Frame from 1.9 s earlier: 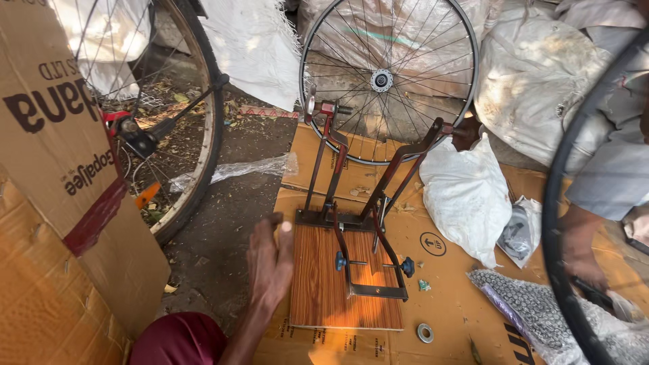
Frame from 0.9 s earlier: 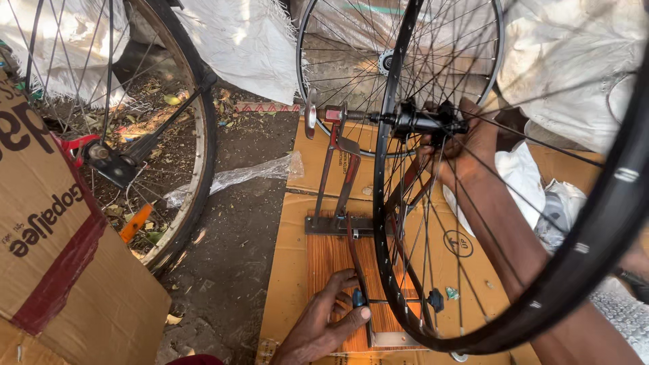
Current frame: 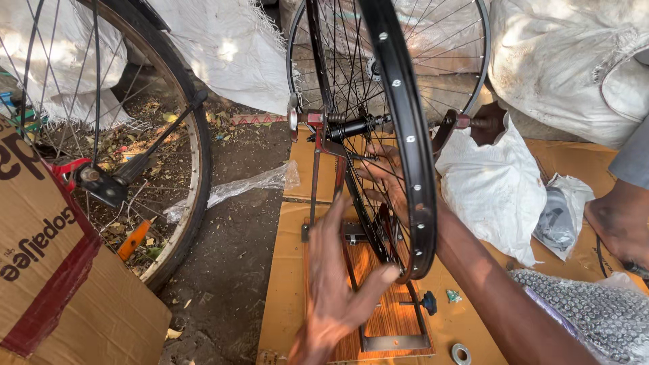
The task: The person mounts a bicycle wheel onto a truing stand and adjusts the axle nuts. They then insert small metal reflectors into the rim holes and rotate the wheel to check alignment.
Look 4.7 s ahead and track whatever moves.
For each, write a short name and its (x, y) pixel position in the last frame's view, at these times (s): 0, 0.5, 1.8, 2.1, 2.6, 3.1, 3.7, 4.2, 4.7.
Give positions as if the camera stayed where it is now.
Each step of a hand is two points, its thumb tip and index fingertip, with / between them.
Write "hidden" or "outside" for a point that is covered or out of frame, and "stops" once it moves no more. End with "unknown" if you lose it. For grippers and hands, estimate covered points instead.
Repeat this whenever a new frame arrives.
black spoked bicycle wheel: (377, 127) (381, 120) (434, 133) (430, 133) (434, 135) (429, 144) stops
left hand: (383, 261)/(336, 203) (431, 215)/(393, 154) (311, 82)/(305, 108) (311, 83)/(303, 105) (316, 83)/(305, 103) (312, 98)/(312, 106) (312, 103)/(313, 115) (312, 104)/(314, 114) (312, 101)/(310, 108)
right hand: (375, 158)/(365, 155) (461, 105)/(464, 90) (434, 53)/(431, 9) (418, 59)/(417, 8) (438, 49)/(433, 3) (449, 51)/(434, 59) (437, 61)/(432, 15) (445, 58)/(439, 12) (444, 57)/(437, 12)

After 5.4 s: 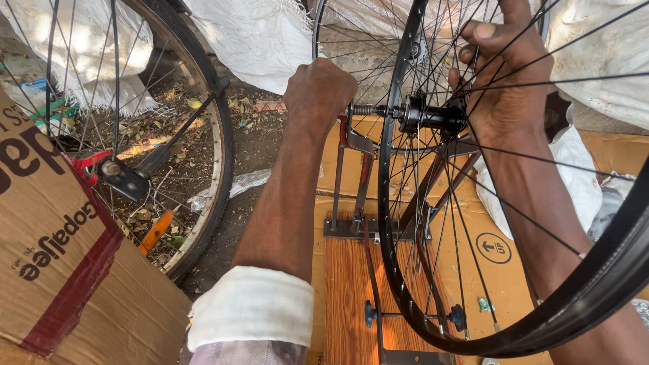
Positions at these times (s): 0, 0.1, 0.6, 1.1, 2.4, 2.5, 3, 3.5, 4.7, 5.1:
black spoked bicycle wheel: (467, 132) (462, 134) (461, 130) (465, 131) (472, 134) (457, 129) (438, 122) (442, 129) (458, 135) (455, 135)
left hand: (339, 84)/(337, 90) (340, 82)/(335, 89) (341, 85)/(338, 95) (341, 87)/(336, 95) (424, 89)/(391, 65) (425, 85)/(393, 59) (423, 83)/(404, 74) (420, 79)/(394, 62) (419, 72)/(398, 77) (419, 69)/(399, 61)
right hand: (487, 38)/outside (490, 41)/outside (513, 29)/(496, 15) (491, 35)/outside (527, 48)/outside (543, 69)/(552, 28) (528, 144)/(534, 77) (540, 130)/(534, 88) (545, 121)/(557, 81) (544, 127)/(542, 84)

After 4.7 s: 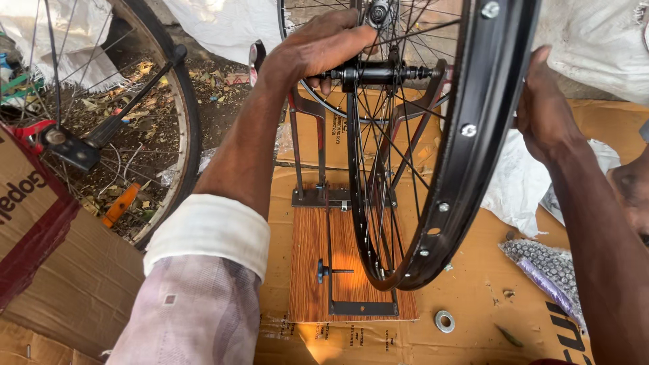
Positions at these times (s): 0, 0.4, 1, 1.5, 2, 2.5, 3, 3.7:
left hand: (372, 36)/(358, 43) (372, 33)/(358, 26) (376, 33)/(360, 15) (374, 36)/(358, 48) (380, 42)/(357, 15) (371, 42)/(350, 22) (375, 47)/(351, 14) (378, 48)/(353, 15)
right hand: (498, 84)/(513, 44) (497, 90)/(497, 47) (493, 80)/(492, 83) (517, 82)/(480, 70) (490, 80)/(481, 74) (496, 54)/(487, 76) (485, 34)/(469, 35) (465, 78)/(458, 58)

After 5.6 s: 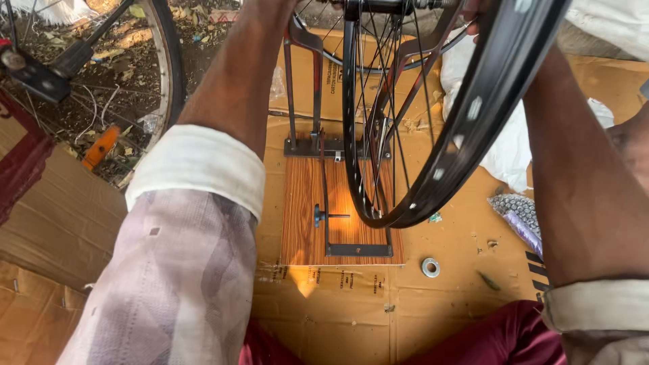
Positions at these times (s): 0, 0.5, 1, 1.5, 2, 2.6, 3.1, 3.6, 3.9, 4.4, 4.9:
black spoked bicycle wheel: hidden (426, 63) (426, 63) (426, 63) (426, 63) (426, 33) (425, 45) (425, 45) (425, 45) (425, 45) (440, 49)
right hand: outside (481, 3)/(466, 1) outside outside outside outside outside outside outside outside outside

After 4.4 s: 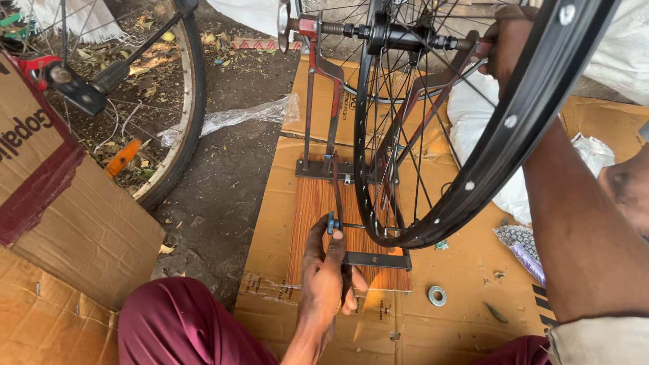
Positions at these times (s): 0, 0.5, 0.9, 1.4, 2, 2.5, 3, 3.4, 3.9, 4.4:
black spoked bicycle wheel: (441, 86) (454, 89) (447, 88) (434, 88) (432, 68) (423, 62) (433, 82) (422, 86) (434, 83) (428, 84)
left hand: (335, 233)/(328, 221) (462, 140)/(461, 63) (414, 222)/(442, 184) (339, 168)/(359, 165) (443, 191)/(438, 117) (361, 161)/(375, 145) (437, 153)/(457, 117) (346, 175)/(358, 168) (474, 165)/(438, 115) (425, 208)/(427, 199)
right hand: (505, 10)/(491, 25) (501, 33)/(493, 36) (492, 30)/(491, 33) (507, 9)/(490, 16) (563, 24)/(529, 18) (427, 291)/(440, 271) (427, 298)/(433, 282) stops

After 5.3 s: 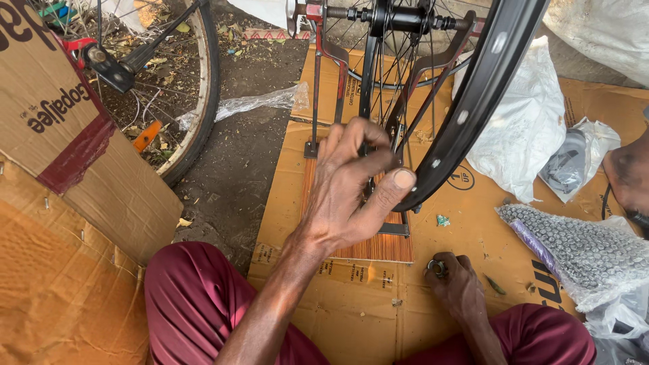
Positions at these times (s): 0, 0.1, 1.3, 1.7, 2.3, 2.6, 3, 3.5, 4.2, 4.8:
black spoked bicycle wheel: (436, 66) (433, 62) (442, 55) (426, 47) (424, 36) (419, 42) (418, 45) (429, 36) (440, 23) (452, 2)
round silver spoke wrench: (436, 268) (436, 269) (439, 268) (453, 245) (548, 137) (554, 123) (525, 138) hidden outside hidden
left hand: (414, 178)/(395, 172) (414, 174)/(394, 165) (426, 93)/(417, 78) (384, 210)/(373, 192) (396, 196)/(384, 180) (386, 205)/(380, 199) (385, 206)/(378, 198) (403, 196)/(385, 196) (412, 167)/(404, 136) (413, 159)/(418, 103)
right hand: (429, 271)/(438, 259) (428, 272)/(438, 260) (427, 272)/(436, 261) (445, 253)/(441, 239) (436, 184)/(462, 150) (434, 180)/(474, 131) (425, 188)/(460, 139) (456, 104)/(487, 56) (459, 46)/(437, 16) outside/(509, 22)

